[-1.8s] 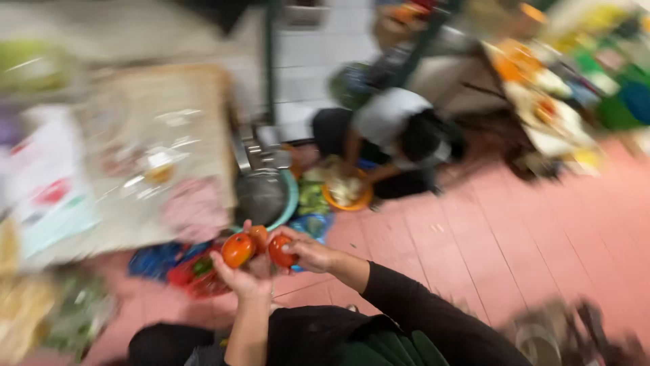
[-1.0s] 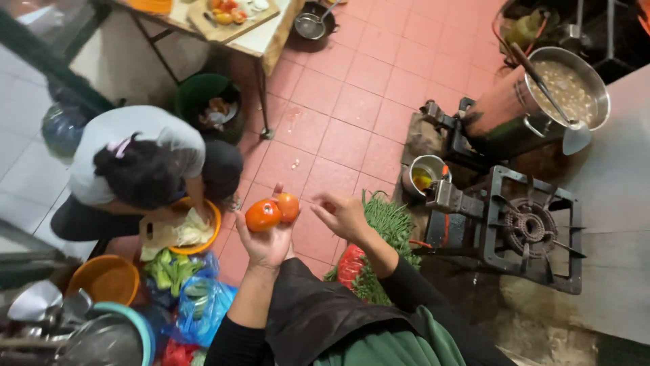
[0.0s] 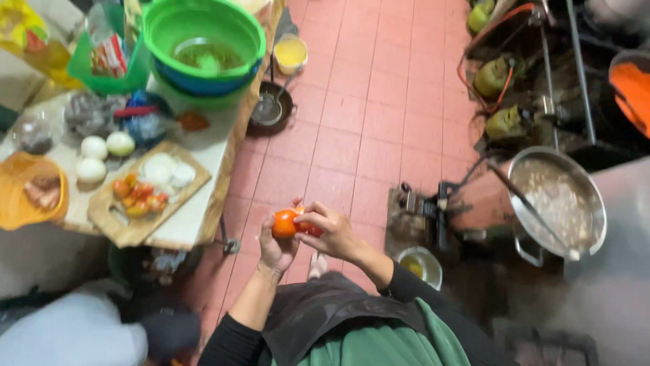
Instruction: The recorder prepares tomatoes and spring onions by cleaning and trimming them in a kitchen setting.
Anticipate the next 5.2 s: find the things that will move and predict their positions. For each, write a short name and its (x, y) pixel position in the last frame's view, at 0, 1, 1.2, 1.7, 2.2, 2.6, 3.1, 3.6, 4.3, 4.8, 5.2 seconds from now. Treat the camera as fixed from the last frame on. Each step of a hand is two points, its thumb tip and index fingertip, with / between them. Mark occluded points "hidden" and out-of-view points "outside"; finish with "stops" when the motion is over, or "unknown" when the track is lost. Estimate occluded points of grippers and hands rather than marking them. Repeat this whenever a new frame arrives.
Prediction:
orange tomato: (285, 223) (250, 73) (239, 58) (223, 50) (217, 52) (213, 53) (212, 56) (206, 71) (233, 68) stops
deep red tomato: (311, 228) (275, 59) (259, 40) hidden hidden hidden hidden hidden hidden (228, 47) (228, 47)
left hand: (270, 214)/(297, 201) (236, 47)/(251, 44) (227, 34)/(238, 37) (209, 33)/(218, 33) (204, 38)/(201, 32) (198, 43)/(203, 40) (198, 45)/(199, 41) (188, 61)/(192, 66) (192, 75)/(184, 85) (228, 110)/(221, 110) (284, 252)/(275, 255)
right hand: (298, 239)/(299, 221) (261, 51)/(258, 42) (249, 35)/(246, 26) (227, 21)/(223, 13) (220, 24)/(213, 19) (214, 32)/(212, 33) (212, 31)/(210, 29) (226, 29)/(225, 33) (223, 45)/(221, 44) (201, 55)/(199, 54) (294, 233)/(286, 242)

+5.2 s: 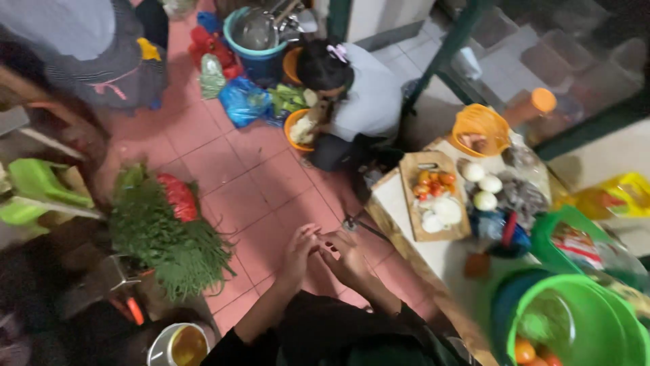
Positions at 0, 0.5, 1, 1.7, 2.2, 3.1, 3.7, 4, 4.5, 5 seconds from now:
left hand: (313, 237)/(318, 230) (224, 184)/(230, 189) (136, 63)/(162, 59) outside outside outside outside outside outside/(182, 2) outside
right hand: (320, 252)/(320, 239) (244, 165)/(241, 165) (189, 44)/(187, 58) outside outside outside outside outside outside outside

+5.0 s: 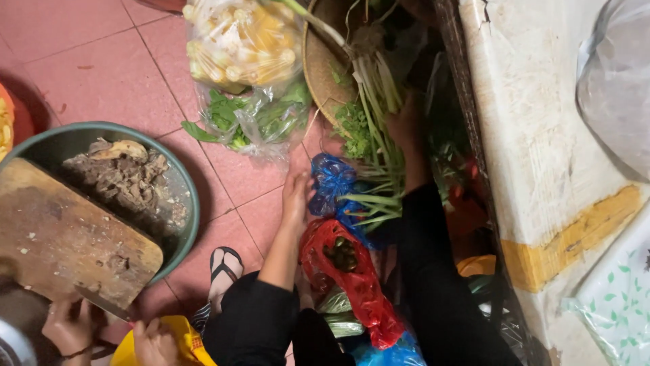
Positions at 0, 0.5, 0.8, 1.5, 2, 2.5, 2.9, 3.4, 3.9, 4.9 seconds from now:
bunch of spring onions: (384, 127) (379, 207) (363, 213) (352, 216) (359, 255) outside hidden hidden hidden outside
bunch of leafy celery with roots: (352, 127) (352, 127) (352, 127) (393, 161) (387, 233) outside outside hidden hidden outside
left hand: (302, 175)/(305, 172) (369, 172)/(355, 149) (357, 188)/(347, 172) (351, 174)/(341, 165) (359, 200)/(348, 174) (407, 354)/(388, 319) outside outside outside outside
right hand: (386, 111)/(407, 88) (363, 212)/(368, 179) (389, 115)/(401, 127) (396, 169)/(397, 152) (362, 223)/(368, 208) (436, 343)/(431, 326) outside outside outside outside

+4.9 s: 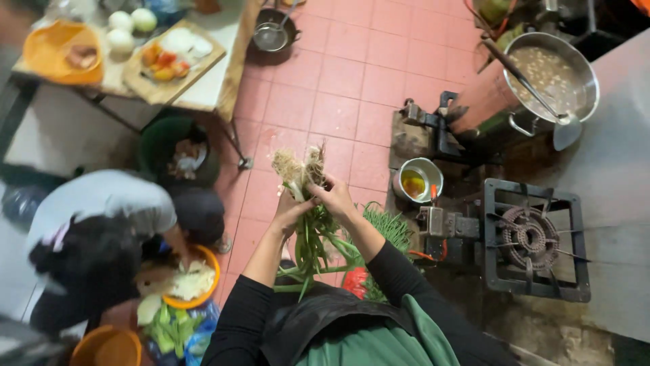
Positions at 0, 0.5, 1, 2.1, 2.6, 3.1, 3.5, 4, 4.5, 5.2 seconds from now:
bunch of spring onions: (307, 224) (294, 124) (287, 55) (254, 61) (243, 52) (301, 33) outside outside outside outside
bunch of leafy celery with roots: (319, 193) (312, 97) (298, 29) hidden hidden outside outside outside outside outside
left hand: (317, 201)/(313, 182) (298, 93)/(299, 87) (280, 29)/(279, 28) (243, 49)/(235, 51) (232, 41)/(227, 42) (299, 21)/(297, 21) outside outside outside outside
right hand: (309, 186)/(307, 174) (306, 89)/(306, 85) (292, 19)/(288, 20) (147, 14)/(141, 8) outside outside outside outside outside outside

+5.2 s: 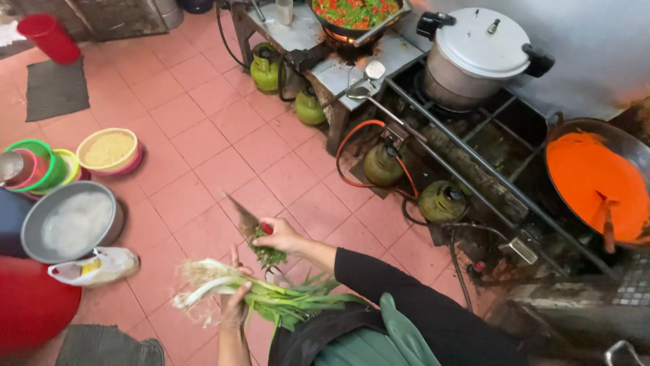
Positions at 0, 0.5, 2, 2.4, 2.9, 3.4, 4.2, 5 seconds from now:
bunch of spring onions: (262, 295) (214, 155) outside outside outside outside outside outside
bunch of leafy celery with roots: (260, 240) (201, 125) (14, 13) outside outside outside outside outside
red-handled knife: (250, 215) (220, 103) outside outside outside outside hidden outside
left hand: (248, 283)/(245, 273) (207, 143)/(207, 137) (8, 11)/(6, 9) outside outside outside outside outside
right hand: (254, 243)/(252, 231) (215, 122)/(217, 118) outside outside outside outside outside outside

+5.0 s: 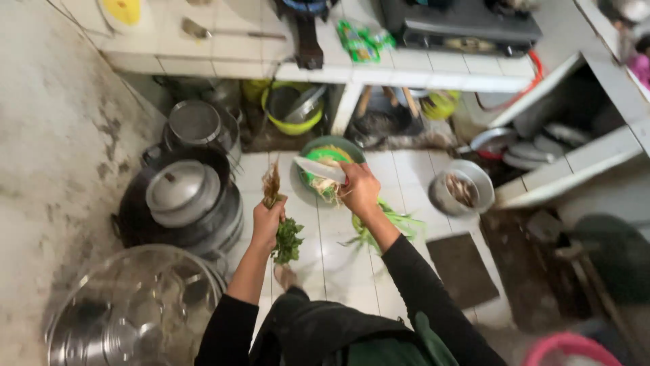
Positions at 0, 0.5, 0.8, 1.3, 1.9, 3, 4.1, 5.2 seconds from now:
bunch of spring onions: (368, 208) (315, 70) (272, 42) (268, 43) (250, 37) stops
bunch of leafy celery with roots: (280, 219) (222, 150) (207, 114) (193, 78) (179, 95) outside outside (236, 249)
red-handled knife: (323, 170) (242, 64) (203, 46) (196, 49) (159, 72) outside outside (269, 195)
left hand: (284, 201)/(284, 206) (220, 133)/(221, 142) (203, 104)/(194, 103) (184, 72)/(184, 74) (174, 92)/(171, 91) outside outside (203, 234)/(210, 245)
right hand: (341, 182)/(341, 161) (257, 58)/(258, 57) (214, 45)/(217, 41) (207, 52)/(201, 39) (183, 71)/(177, 69) outside outside (269, 210)/(269, 210)

